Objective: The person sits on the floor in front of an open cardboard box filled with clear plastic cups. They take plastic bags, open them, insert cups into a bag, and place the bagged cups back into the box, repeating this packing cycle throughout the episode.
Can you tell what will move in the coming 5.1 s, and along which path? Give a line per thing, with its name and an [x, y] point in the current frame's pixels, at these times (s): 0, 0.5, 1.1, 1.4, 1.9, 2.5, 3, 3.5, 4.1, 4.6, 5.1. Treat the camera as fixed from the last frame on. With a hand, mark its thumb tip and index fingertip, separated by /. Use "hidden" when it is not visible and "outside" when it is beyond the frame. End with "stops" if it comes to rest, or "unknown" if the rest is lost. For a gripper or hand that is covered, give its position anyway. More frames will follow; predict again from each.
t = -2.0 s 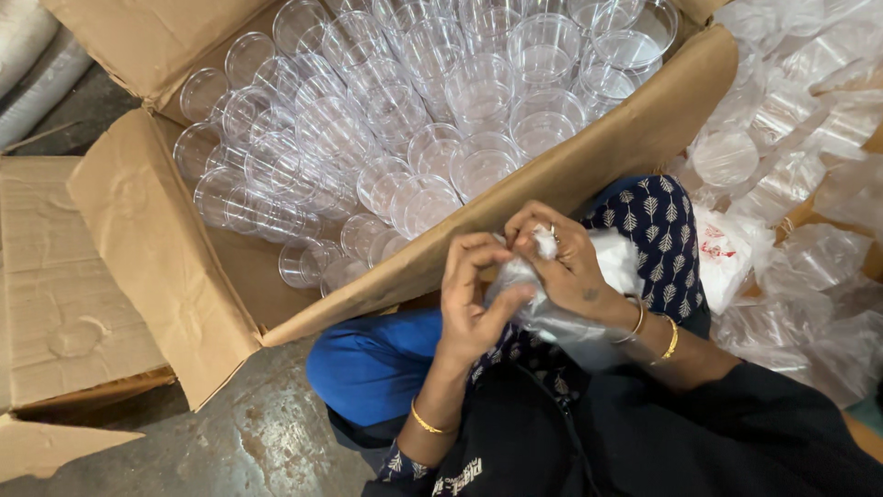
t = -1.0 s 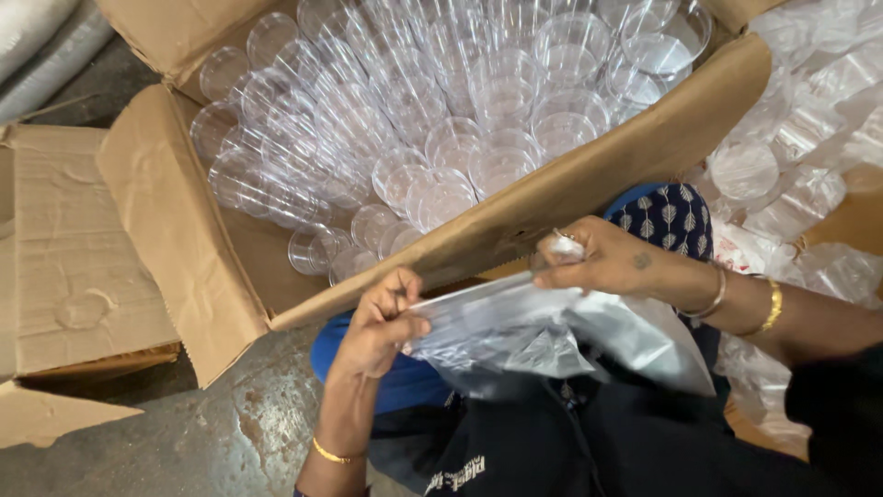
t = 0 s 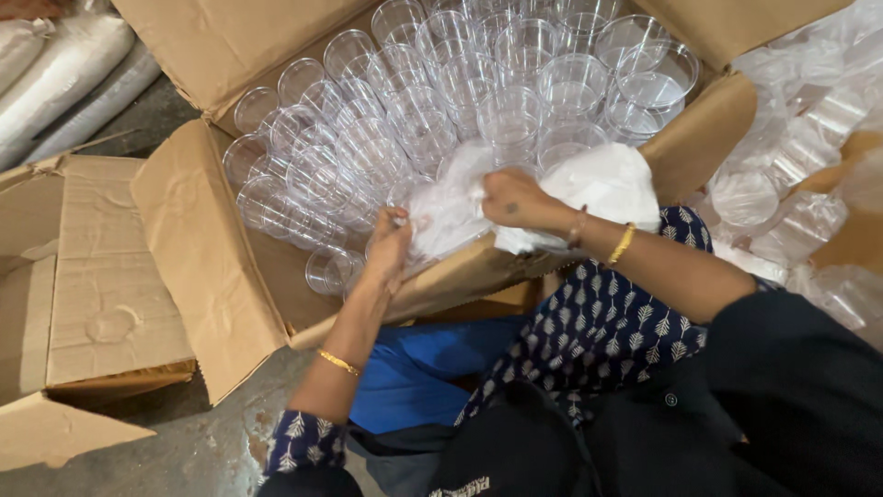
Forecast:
bundle of white plastic bags: [596, 186] [664, 208] [664, 236] [655, 273] [808, 170] [765, 166] [745, 158] [719, 160] [724, 151] [702, 153] [705, 156]
thin clear plastic bag: [453, 207] [513, 224] [559, 305] [583, 353] hidden hidden hidden hidden hidden hidden hidden
clear plastic cup: [441, 221] [498, 228] [566, 266] [574, 350] hidden hidden hidden hidden hidden hidden hidden
clear plastic cup: hidden hidden hidden hidden hidden [471, 234] [471, 234] [431, 272] [454, 229] [482, 230] [482, 230]
left hand: [419, 220]/[408, 207] [464, 228]/[476, 204] [512, 261]/[546, 245] [567, 347]/[599, 317] [437, 204]/[441, 196] [475, 241]/[448, 220] [397, 245]/[390, 241] [437, 269]/[427, 250] [428, 216]/[419, 202] [383, 249]/[374, 251] [423, 254]/[388, 221]
right hand: [492, 201]/[493, 204] [565, 208]/[566, 197] [587, 237]/[588, 231] [608, 234]/[612, 226] [777, 73]/[784, 54] [597, 141]/[627, 113] [598, 137]/[633, 118] [595, 134]/[616, 126] [575, 127]/[596, 124] [582, 122]/[600, 120] [599, 122]/[613, 120]

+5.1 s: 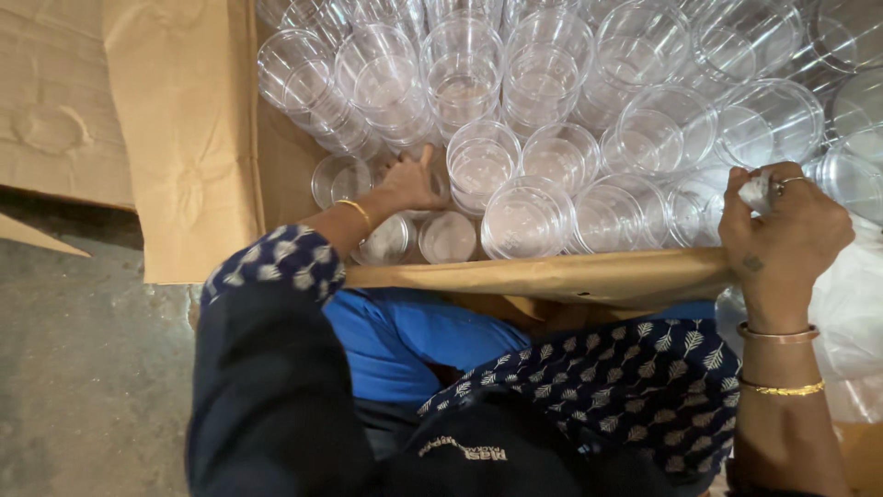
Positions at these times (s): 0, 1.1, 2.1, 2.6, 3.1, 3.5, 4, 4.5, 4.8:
bundle of white plastic bags: [842, 304] [824, 301] [875, 309] [875, 298] outside [874, 271] [876, 275] outside outside
clear plastic cup: [425, 179] [537, 207] stops
clear plastic cup: hidden hidden hidden hidden [420, 195] [419, 187] [425, 185] [415, 169] [411, 146]
left hand: [447, 207]/[424, 147] [442, 164]/[450, 126] [678, 188]/[675, 128] [412, 136]/[405, 104] [367, 192]/[351, 161] [416, 213]/[429, 170] [436, 216]/[437, 157] [420, 195]/[423, 152] [410, 151]/[383, 126]
right hand: [744, 187]/[761, 193] [742, 183]/[751, 192] [749, 166]/[761, 181] [691, 199]/[713, 155] [682, 232]/[711, 187] [696, 216]/[721, 182] [707, 202]/[727, 183] [703, 198]/[721, 176] [701, 193]/[722, 171]

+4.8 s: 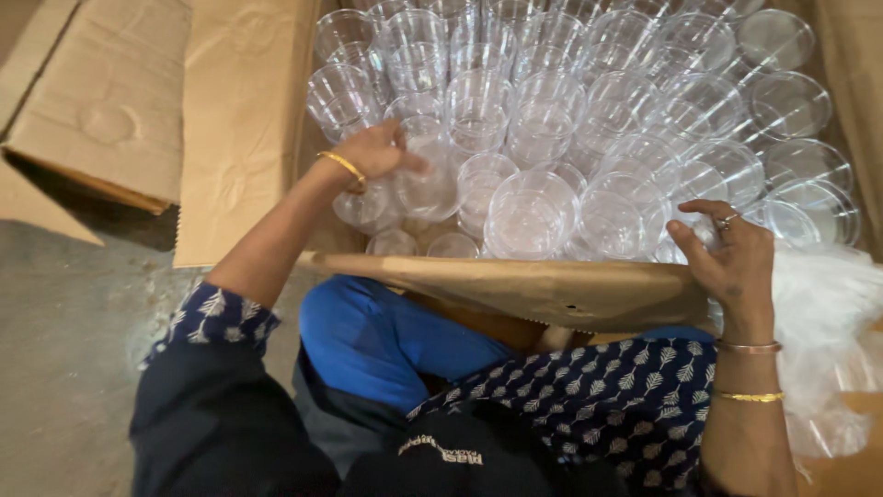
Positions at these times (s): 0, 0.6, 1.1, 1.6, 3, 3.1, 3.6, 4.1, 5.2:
bundle of white plastic bags: [821, 301] [793, 306] [774, 332] [779, 319] [809, 300] stops
clear plastic cup: [428, 168] [497, 170] [497, 170] [497, 170] hidden hidden hidden hidden hidden
clear plastic cup: hidden hidden hidden hidden [550, 140] [550, 145] [548, 182] [555, 179] hidden
left hand: [425, 173]/[402, 153] [428, 201]/[415, 191] [417, 265]/[408, 247] [445, 272]/[447, 249] [533, 134]/[544, 124] [536, 136]/[545, 127] [566, 170]/[572, 159] [473, 78]/[464, 55] [376, 223]/[389, 167]
right hand: [671, 224]/[688, 208] [680, 225]/[696, 219] [678, 232]/[694, 220] [678, 237]/[692, 225] [656, 223]/[672, 212] [656, 223]/[672, 214] [660, 221]/[675, 214] [660, 223]/[674, 213] [670, 223]/[683, 214]

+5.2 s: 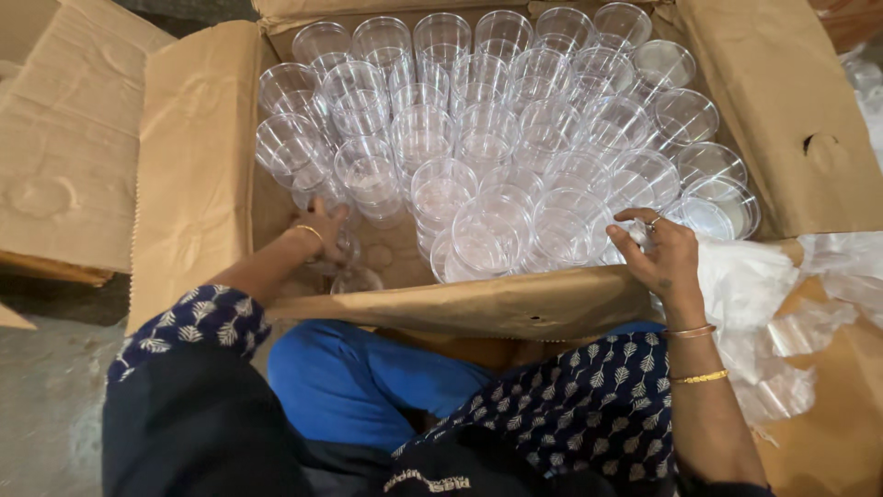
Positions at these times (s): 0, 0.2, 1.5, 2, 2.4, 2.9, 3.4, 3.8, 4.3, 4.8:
bundle of white plastic bags: [738, 283] [742, 285] [741, 278] [744, 274] [740, 281] [741, 280] [740, 288] [692, 376] [581, 457] [574, 432]
clear plastic cup: [335, 246] [335, 249] [337, 253] [364, 265] [381, 283] [362, 182] hidden hidden hidden hidden
left hand: [338, 264]/[346, 207] [342, 269]/[348, 217] [352, 266]/[341, 256] [376, 271]/[369, 251] [393, 288]/[387, 259] [373, 201]/[365, 136] [485, 191]/[468, 124] [425, 223]/[404, 153] [489, 404]/[501, 329] [535, 403]/[524, 360]
right hand: [610, 228]/[621, 219] [610, 227]/[620, 218] [616, 225]/[626, 218] [618, 225]/[628, 219] [614, 228]/[625, 218] [611, 229]/[621, 220] [610, 227]/[620, 218] [717, 453]/[679, 414] [558, 416]/[564, 417] [556, 372]/[555, 360]

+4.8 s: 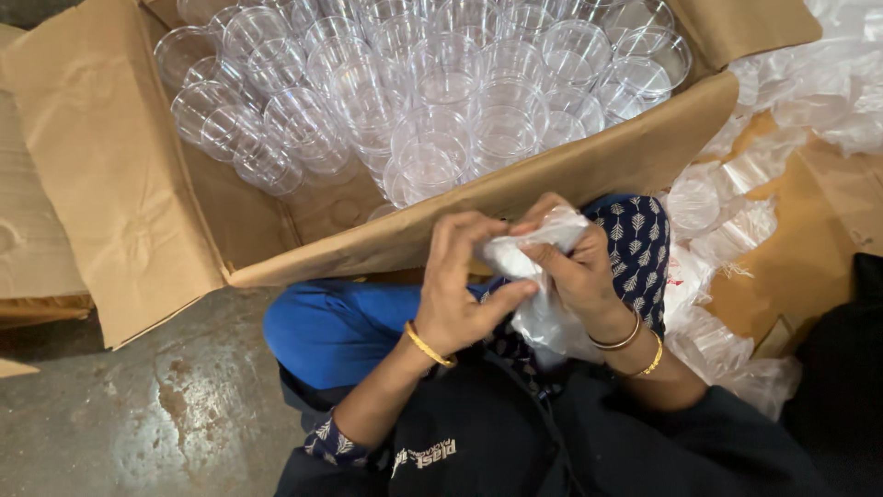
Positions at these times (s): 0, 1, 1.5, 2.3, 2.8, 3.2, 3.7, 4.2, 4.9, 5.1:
bundle of white plastic bags: [549, 290] [544, 312] [586, 309] [611, 210] [564, 213] [570, 225] [559, 252] [558, 266] [588, 225] [601, 222]
thin clear plastic bag: [524, 262] [511, 272] [491, 262] [450, 172] [455, 183] [488, 232] [481, 221] [502, 248] [487, 260] [492, 262]
clear plastic cup: [430, 168] [430, 168] [430, 168] [441, 138] [415, 149] [466, 207] [439, 200] [479, 223] [418, 193] [377, 194]
left hand: [508, 276]/[489, 241] [471, 243]/[473, 247] [439, 251]/[437, 229] [410, 149]/[397, 142] [397, 182]/[342, 149] [422, 250]/[387, 183] [380, 228]/[367, 169] [418, 256]/[402, 187] [387, 261]/[314, 226] [365, 269]/[300, 231]
right hand: [523, 245]/[519, 234] [548, 219]/[541, 233] [582, 260]/[578, 252] [499, 181]/[493, 154] [512, 183]/[502, 172] [564, 196]/[593, 142] [525, 192]/[527, 168] [554, 196]/[562, 180] [595, 254]/[562, 231] [589, 260]/[580, 230]

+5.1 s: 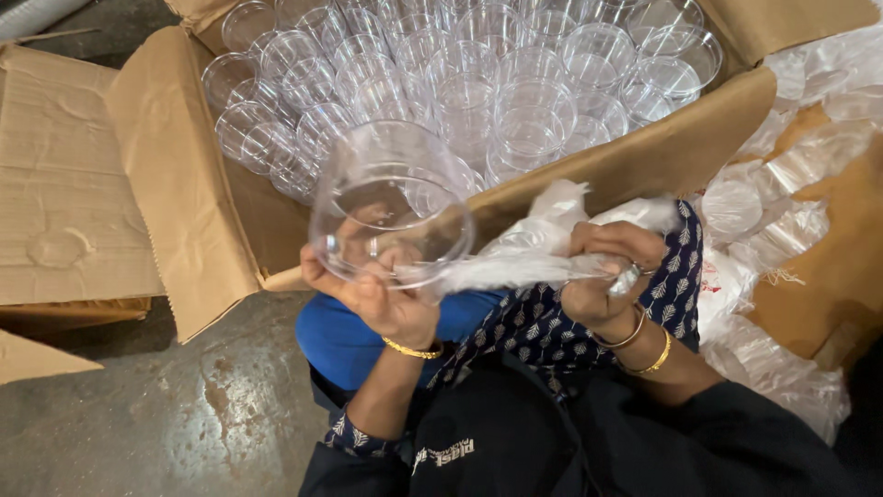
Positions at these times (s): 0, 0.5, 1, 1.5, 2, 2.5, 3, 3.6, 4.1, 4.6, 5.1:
bundle of white plastic bags: [621, 228] [657, 232] [642, 232] [654, 229] [628, 234] [635, 226] [653, 236] [698, 221] [689, 224] [658, 235] [643, 244]
thin clear plastic bag: [508, 269] [534, 275] [535, 262] [540, 299] [518, 288] [531, 271] [560, 274] [567, 272] [551, 293] [530, 252] [514, 257]
clear plastic cup: [392, 204] [503, 269] [512, 249] [513, 273] [478, 267] [490, 260] [537, 262] [512, 255] [515, 261] [465, 255] [482, 250]
left hand: [384, 276]/[323, 240] [446, 286]/[449, 222] [464, 255]/[455, 208] [462, 280]/[465, 226] [411, 263]/[425, 211] [439, 268]/[445, 218] [494, 299]/[477, 237] [472, 272]/[452, 225] [469, 281]/[460, 231] [398, 254]/[420, 224] [417, 253]/[452, 227]
right hand: [607, 267]/[600, 236] [612, 247]/[604, 233] [597, 254]/[594, 226] [568, 237]/[575, 244] [600, 259]/[587, 229] [567, 254]/[571, 251] [625, 229]/[629, 219] [618, 277]/[604, 264] [596, 254]/[600, 247] [568, 286]/[571, 236] [538, 284]/[533, 245]

